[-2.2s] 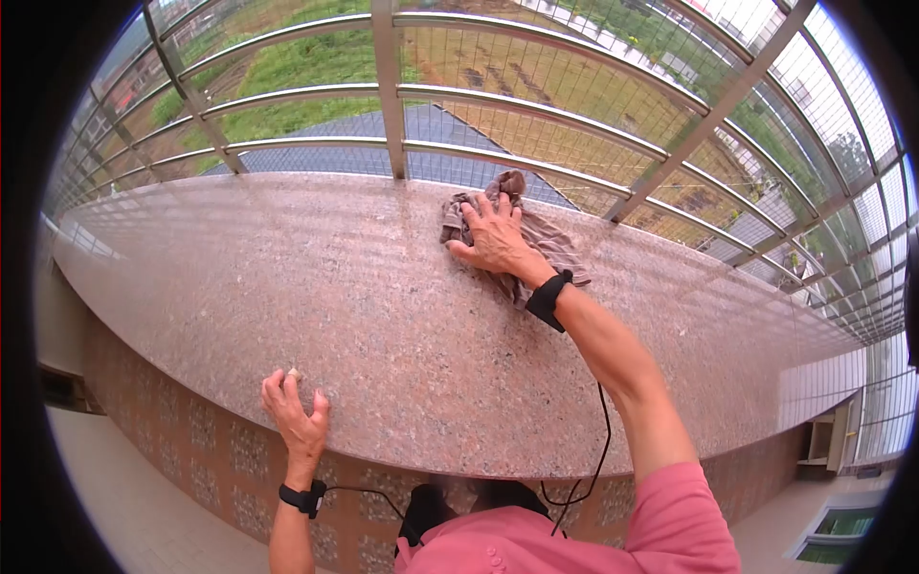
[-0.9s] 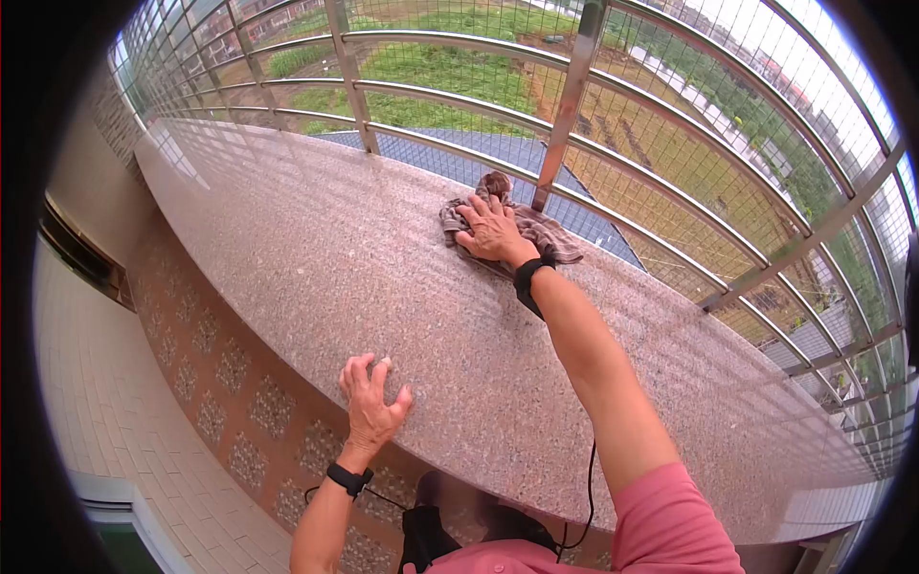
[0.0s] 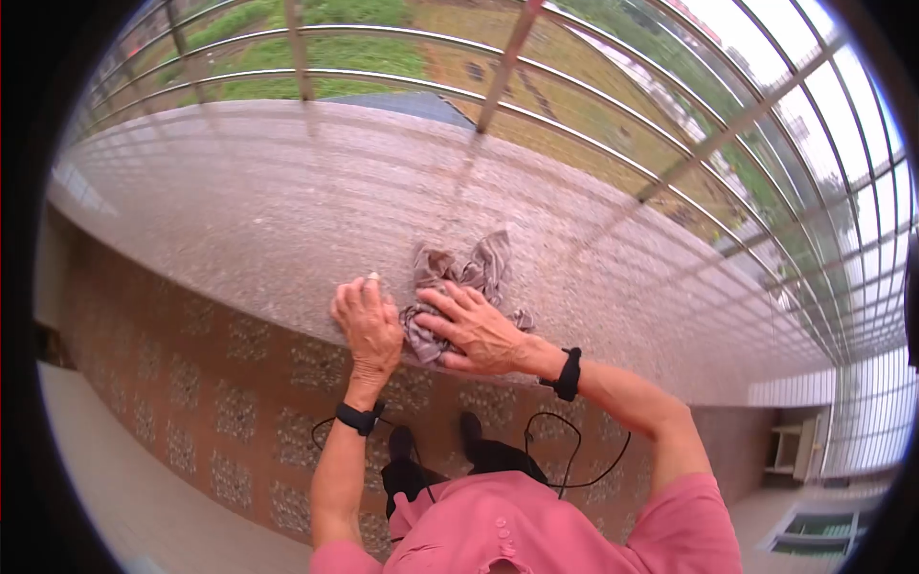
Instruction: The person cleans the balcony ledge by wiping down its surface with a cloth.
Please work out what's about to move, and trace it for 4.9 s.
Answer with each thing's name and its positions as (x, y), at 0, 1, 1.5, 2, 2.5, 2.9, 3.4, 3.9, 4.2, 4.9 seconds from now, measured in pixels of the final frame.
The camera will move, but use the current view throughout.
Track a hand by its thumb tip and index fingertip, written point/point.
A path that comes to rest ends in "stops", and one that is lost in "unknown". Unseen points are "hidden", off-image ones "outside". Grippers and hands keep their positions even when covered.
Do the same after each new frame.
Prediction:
mauve striped cloth: (459, 290) (527, 171) (573, 236) (496, 297) (499, 337) (668, 368) (642, 362) (460, 312) (364, 289) (371, 210)
left hand: (388, 300)/(373, 275) (387, 300)/(374, 279) (399, 301)/(381, 277) (399, 300)/(383, 277) (392, 294)/(378, 273) (389, 292)/(377, 275) (396, 300)/(389, 282) (246, 268)/(247, 253) (234, 243)/(231, 228) (251, 257)/(239, 232)
right hand: (448, 350)/(423, 312) (514, 173)/(522, 150) (552, 241)/(571, 216) (454, 326)/(476, 285) (495, 383)/(503, 349) (669, 382)/(679, 359) (619, 365)/(638, 343) (420, 344)/(431, 302) (331, 335)/(330, 287) (353, 204)/(371, 168)

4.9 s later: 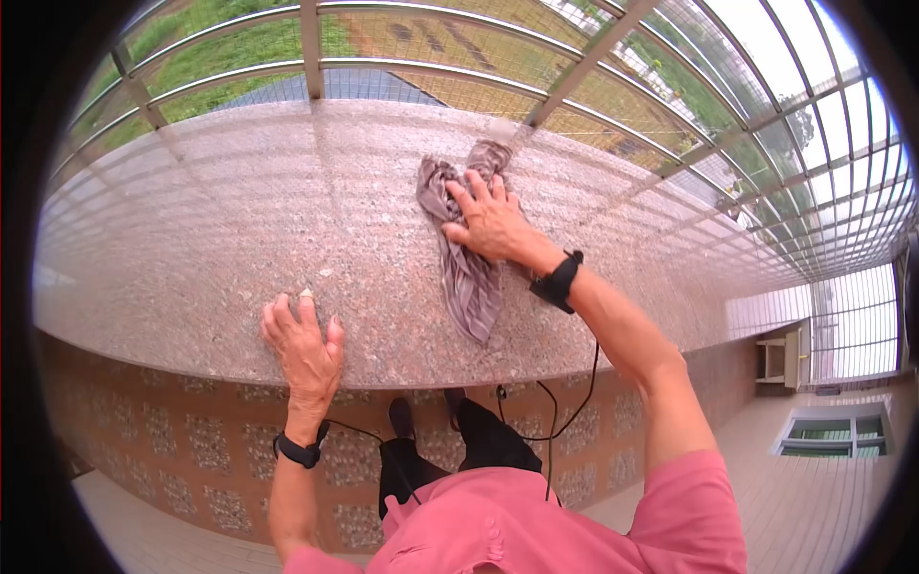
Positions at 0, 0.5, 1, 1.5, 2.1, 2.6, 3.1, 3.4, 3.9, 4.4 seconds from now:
mauve striped cloth: (467, 230) (450, 146) (436, 260) (393, 133) (357, 144) (327, 147) (284, 125) (277, 126) (267, 175) (333, 272)
left hand: (329, 318)/(303, 291) (327, 323)/(301, 293) (330, 323)/(303, 294) (330, 323)/(301, 294) (329, 322)/(301, 296) (330, 322)/(300, 295) (331, 319)/(303, 297) (332, 319)/(303, 296) (312, 318)/(278, 297) (276, 319)/(252, 304)
right hand: (445, 227)/(450, 179) (428, 136)/(440, 105) (454, 304)/(414, 279) (382, 132)/(368, 108) (347, 148)/(337, 130) (302, 181)/(290, 157) (258, 137)/(254, 120) (238, 135)/(243, 115) (249, 214)/(234, 203) (352, 327)/(311, 306)

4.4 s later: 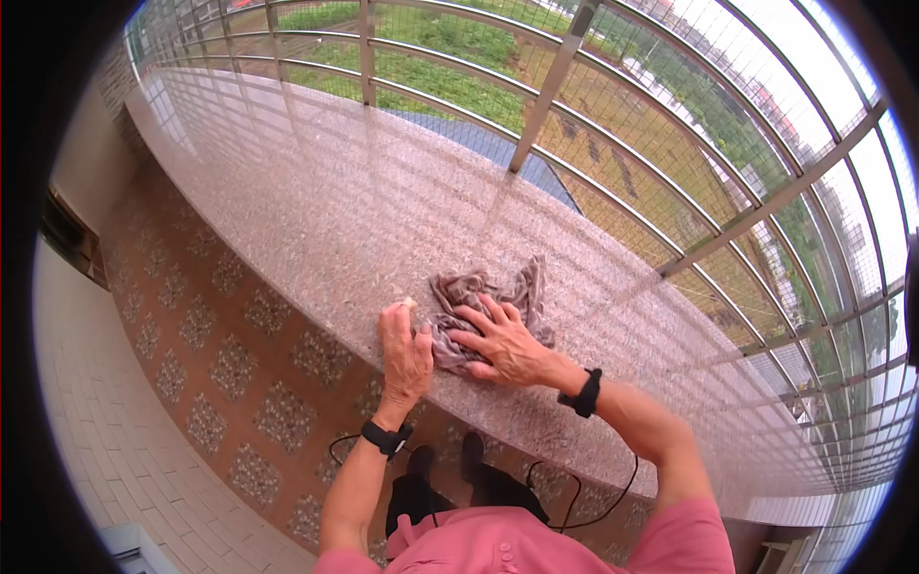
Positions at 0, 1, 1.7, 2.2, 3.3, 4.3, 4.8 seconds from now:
mauve striped cloth: (482, 316) (498, 372) (603, 448) (709, 482) (465, 363) (560, 313) (661, 395)
left hand: (425, 323)/(410, 300) (447, 333)/(441, 322) (437, 321)/(432, 313) (436, 321)/(432, 312) (401, 384)/(400, 351) (420, 338)/(417, 301) (291, 243)/(286, 220)
right hand: (472, 363)/(452, 330) (473, 424)/(465, 382) (584, 482)/(594, 455) (703, 474)/(716, 467) (406, 363)/(429, 330) (560, 313)/(579, 290) (663, 384)/(678, 385)

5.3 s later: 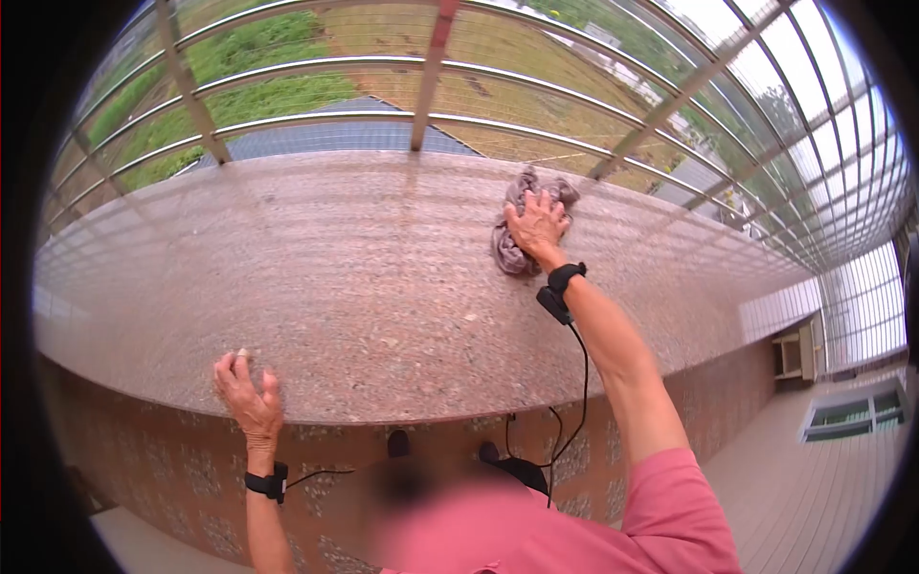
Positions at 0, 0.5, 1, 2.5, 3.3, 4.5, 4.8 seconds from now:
mauve striped cloth: (527, 220) (373, 194) (333, 178) (389, 194) (264, 364) (460, 341) (395, 349)
left hand: (264, 368)/(241, 350) (270, 370)/(244, 352) (269, 371)/(243, 353) (257, 373)/(239, 354) (235, 400)/(221, 360) (485, 406)/(482, 367) (384, 406)/(377, 362)
right hand: (506, 204)/(528, 189) (343, 196)/(349, 168) (304, 185)/(308, 156) (374, 211)/(374, 174) (226, 398)/(219, 369) (455, 378)/(463, 351) (368, 385)/(383, 343)

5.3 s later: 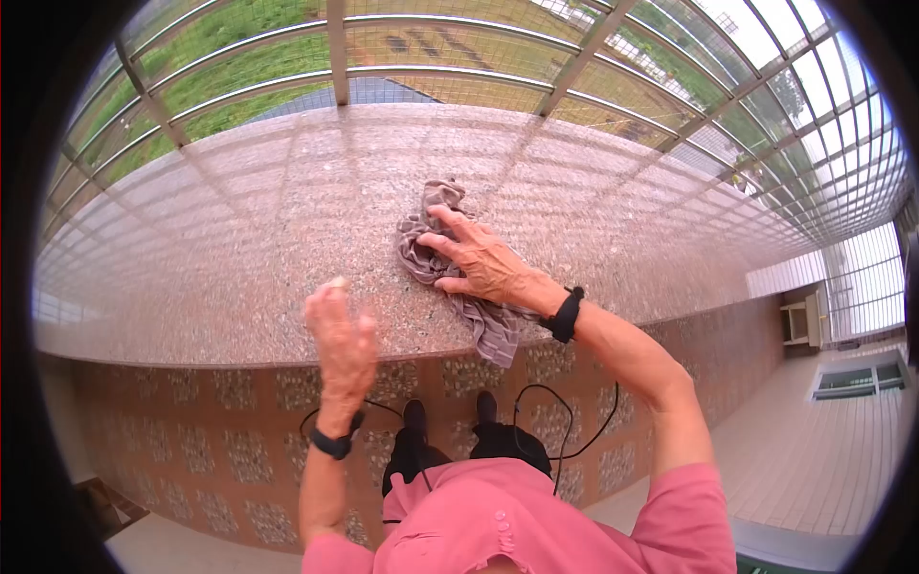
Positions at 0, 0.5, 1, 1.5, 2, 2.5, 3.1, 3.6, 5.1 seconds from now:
mauve striped cloth: (452, 265) (434, 219) (423, 128) (402, 131) (321, 143) (281, 135) (295, 179) (305, 133) (386, 112)
left hand: (364, 311)/(341, 280) (293, 315)/(269, 295) (291, 320)/(269, 299) (291, 320)/(269, 298) (296, 322)/(276, 302) (300, 321)/(280, 301) (288, 322)/(270, 304) (291, 321)/(271, 301) (219, 308)/(206, 296)
right hand: (440, 285)/(422, 242) (429, 252)/(406, 218) (414, 137)/(398, 113) (392, 143)/(385, 118) (302, 149)/(299, 126) (259, 145)/(252, 123) (318, 176)/(297, 167) (295, 146)/(288, 124) (395, 123)/(394, 101)

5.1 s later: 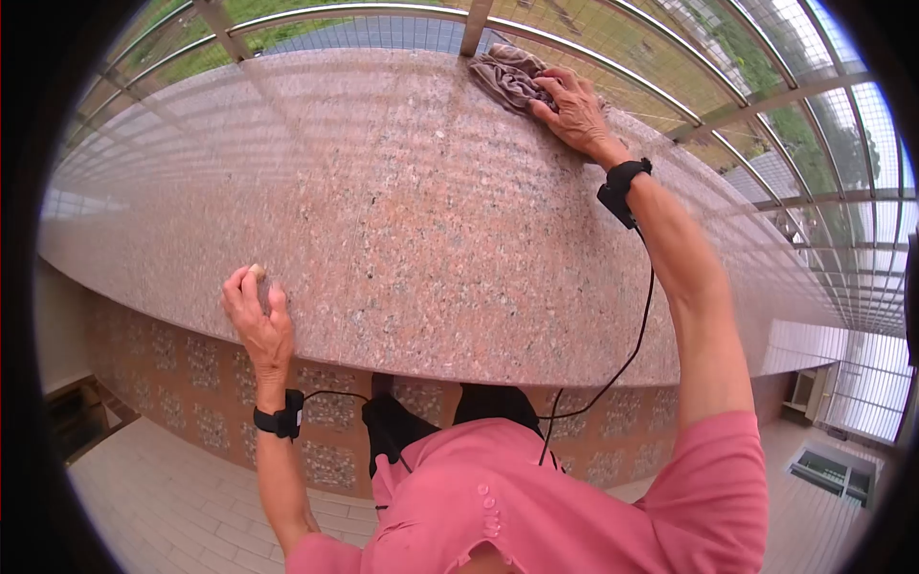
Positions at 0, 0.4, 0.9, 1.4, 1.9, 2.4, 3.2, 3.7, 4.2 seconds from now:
mauve striped cloth: (523, 83) (523, 169) (328, 303) (502, 352) (657, 344) (484, 335) (290, 244) (327, 89) (245, 165)
left hand: (273, 284)/(256, 266) (278, 292)/(264, 272) (265, 296)/(253, 268) (264, 292)/(254, 260) (273, 290)/(263, 260) (279, 318)/(276, 289) (153, 278)/(148, 260) stops
right hand: (531, 101)/(534, 73) (517, 206)/(532, 175) (285, 330)/(285, 304) (494, 383)/(510, 360) (648, 343)/(671, 333) (442, 335)/(470, 309) (279, 227)/(276, 197) (301, 57)/(323, 38) (228, 203)/(235, 166)

